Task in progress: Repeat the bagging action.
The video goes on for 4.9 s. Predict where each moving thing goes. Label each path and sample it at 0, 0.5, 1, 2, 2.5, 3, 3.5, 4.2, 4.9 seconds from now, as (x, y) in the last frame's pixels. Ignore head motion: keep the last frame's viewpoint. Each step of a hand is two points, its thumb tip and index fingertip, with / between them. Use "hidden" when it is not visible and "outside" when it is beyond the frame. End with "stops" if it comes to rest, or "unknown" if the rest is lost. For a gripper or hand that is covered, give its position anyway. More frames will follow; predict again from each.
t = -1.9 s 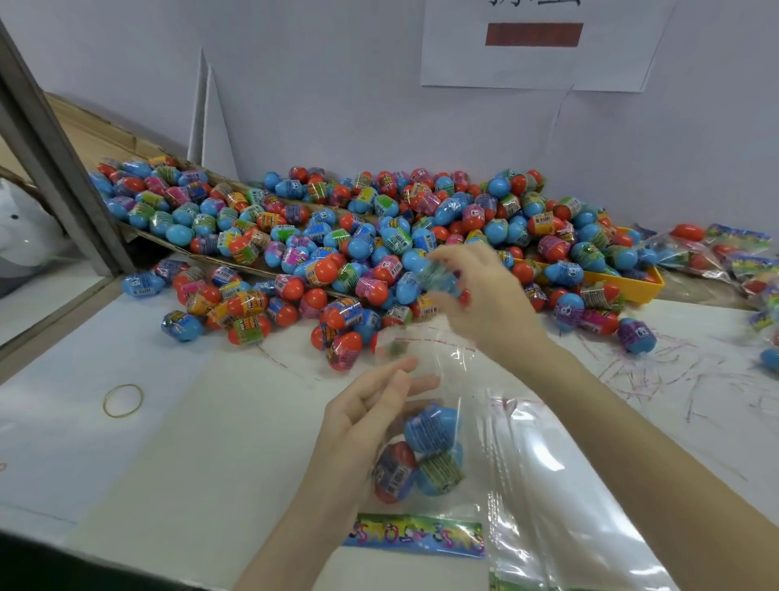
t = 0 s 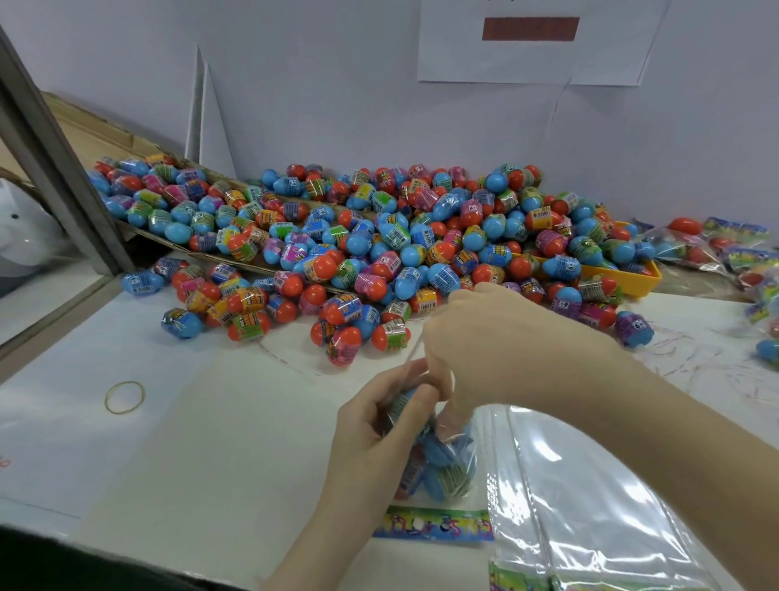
clear bag of mostly blue toy eggs: hidden hidden (432, 455) (441, 457) (441, 463) (442, 459) (444, 459) (442, 466) (446, 472)
blue egg with green label: hidden hidden (409, 413) (422, 422) (428, 432) (430, 423) (433, 424) (427, 426) (435, 427)

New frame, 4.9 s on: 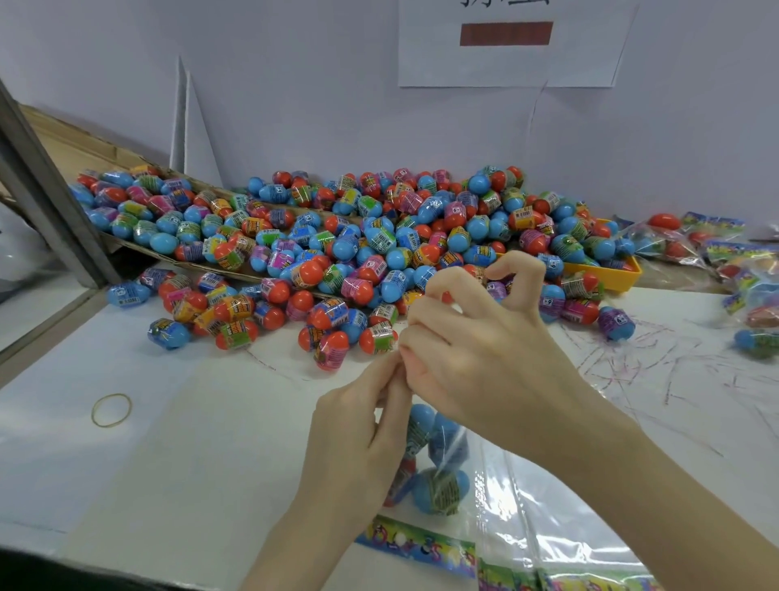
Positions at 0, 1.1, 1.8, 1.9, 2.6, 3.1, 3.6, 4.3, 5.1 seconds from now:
clear bag of mostly blue toy eggs: (430, 470) (439, 448) (439, 446) (443, 448) (453, 440) (443, 443) (439, 448) (441, 471) (431, 484)
blue egg with green label: (419, 426) (424, 416) (420, 417) (424, 418) (429, 409) (422, 409) (421, 409) (420, 432) (414, 440)
left hand: (410, 369)/(433, 385) (381, 358)/(420, 354) (381, 353)/(417, 349) (386, 352)/(421, 348) (438, 397)/(432, 362) (397, 369)/(423, 369) (396, 373)/(418, 372) (389, 419)/(397, 399) (396, 430)/(394, 413)
right hand: (425, 317)/(435, 346) (754, 269)/(721, 276) (547, 304)/(561, 232) (535, 312)/(533, 258) (476, 375)/(450, 374) (490, 376)/(460, 369) (486, 395)/(464, 383) (490, 415)/(495, 410) (480, 427)/(489, 446)

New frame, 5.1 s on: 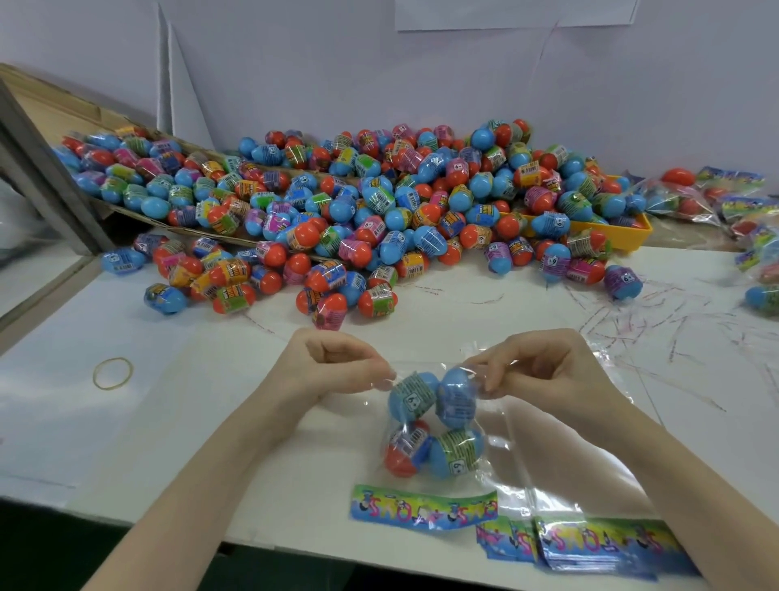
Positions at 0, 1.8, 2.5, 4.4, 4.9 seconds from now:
clear bag of mostly blue toy eggs: (430, 439) (422, 434) outside hidden hidden
clear bag with colorful header: (578, 475) (578, 475) (578, 475) (546, 369) (498, 385)
left hand: (394, 388)/(393, 371) (580, 333)/(563, 342) (314, 330)/(325, 324) (531, 302)/(535, 298) unknown

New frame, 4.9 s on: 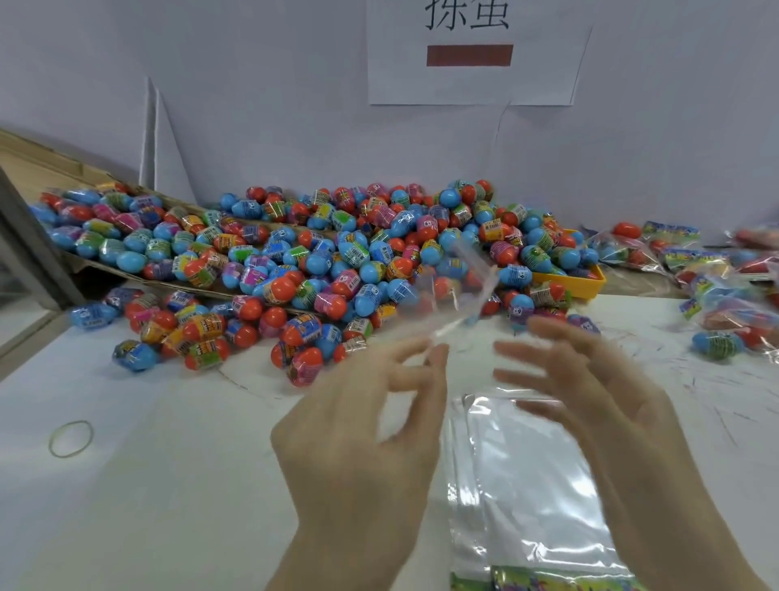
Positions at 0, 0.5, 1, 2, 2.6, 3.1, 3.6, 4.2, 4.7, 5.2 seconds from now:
clear bag with colorful header: (463, 447) (422, 462) (370, 485) (375, 487) (393, 490) (390, 484) (376, 483) (384, 466) (406, 446) (393, 451)
red egg with green label: (351, 350) (351, 350) (351, 350) (441, 376) (408, 390) (394, 411) (357, 471) (363, 457) (399, 460) (387, 464)
blue egg with blue label: (403, 292) (403, 292) (403, 292) (403, 292) (403, 292) (403, 292) (403, 292) (414, 282) (469, 349) (426, 397)
right hand: (560, 395)/(500, 323) (455, 423)/(434, 428) (384, 321)/(382, 324) (435, 423)/(419, 356) (434, 401)/(387, 360) (407, 413)/(397, 382) (390, 296)/(383, 290) (414, 287)/(418, 267) (463, 371)/(438, 312) (420, 390)/(388, 376)

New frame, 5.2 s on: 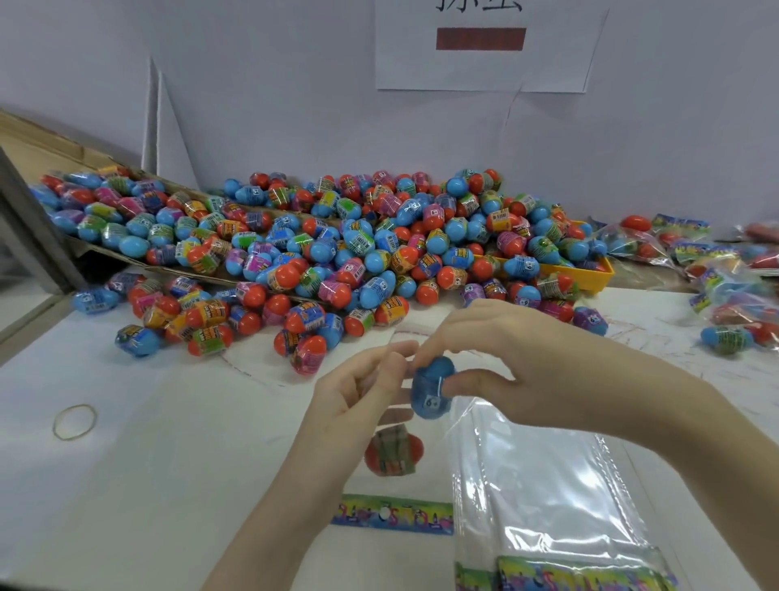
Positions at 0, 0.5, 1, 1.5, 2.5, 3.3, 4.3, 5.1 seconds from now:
clear bag with colorful header: (399, 439) (391, 454) (401, 460) (415, 482) (444, 455) (448, 361) (493, 374) (465, 366)
red egg with green label: (393, 452) (382, 468) (376, 444) (389, 453) (408, 445) (422, 375) (472, 379) (450, 389)
blue egg with blue label: (432, 386) (426, 422) (425, 426) (433, 442) (462, 487) (471, 370) (518, 389) (490, 372)
blue egg with purple label: (589, 320) (589, 320) (589, 320) (589, 320) (589, 320) (600, 274) (522, 281) (447, 344)
left hand: (402, 357)/(431, 343) (421, 507)/(411, 390) (427, 477)/(412, 445) (442, 503)/(429, 434) (460, 490)/(463, 420) (471, 374)/(460, 329) (521, 398)/(513, 332) (485, 364)/(484, 330)
right hand: (427, 379)/(394, 364) (415, 410)/(388, 393) (416, 413)/(408, 405) (419, 392)/(400, 417) (437, 476)/(426, 456) (565, 273)/(599, 233) (515, 302)/(526, 270) (549, 262)/(558, 259)

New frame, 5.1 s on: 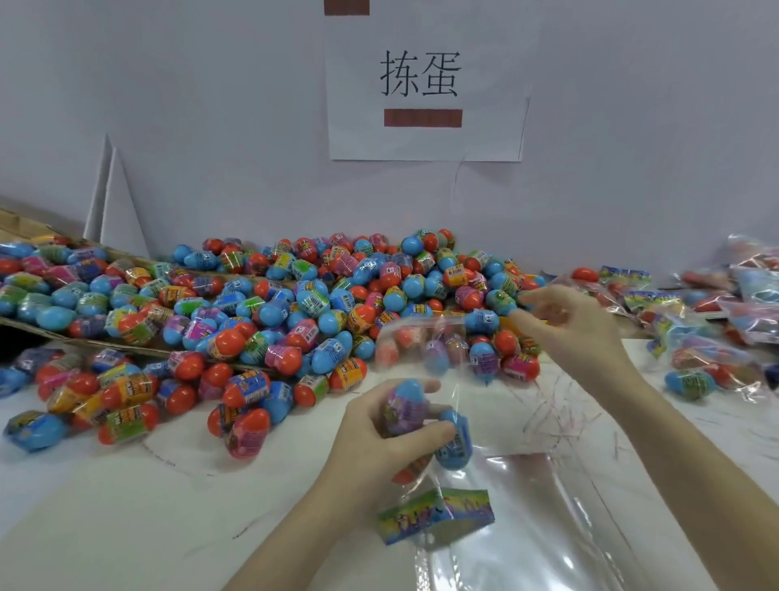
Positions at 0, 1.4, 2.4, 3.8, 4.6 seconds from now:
clear bag with colorful header: (426, 433) (446, 468) (460, 475) (451, 460) (457, 431)
red egg with green label: (411, 463) (424, 495) (430, 502) (428, 492) (441, 464)
blue egg with blue label: (452, 439) (468, 485) (476, 500) (478, 488) (485, 455)
blue egg with purple label: (405, 408) (444, 435) (436, 444) (423, 431) (435, 415)
red egg with pink label: (520, 366) (492, 360) (489, 434) (473, 426) (474, 387)
left hand: (449, 429)/(443, 389) (498, 451)/(482, 415) (492, 456)/(472, 389) (470, 441)/(471, 405) (423, 394)/(444, 388)
right hand: (505, 313)/(514, 309) (466, 363)/(478, 323) (471, 419)/(462, 427) (472, 424)/(447, 340) (446, 432)/(438, 367)

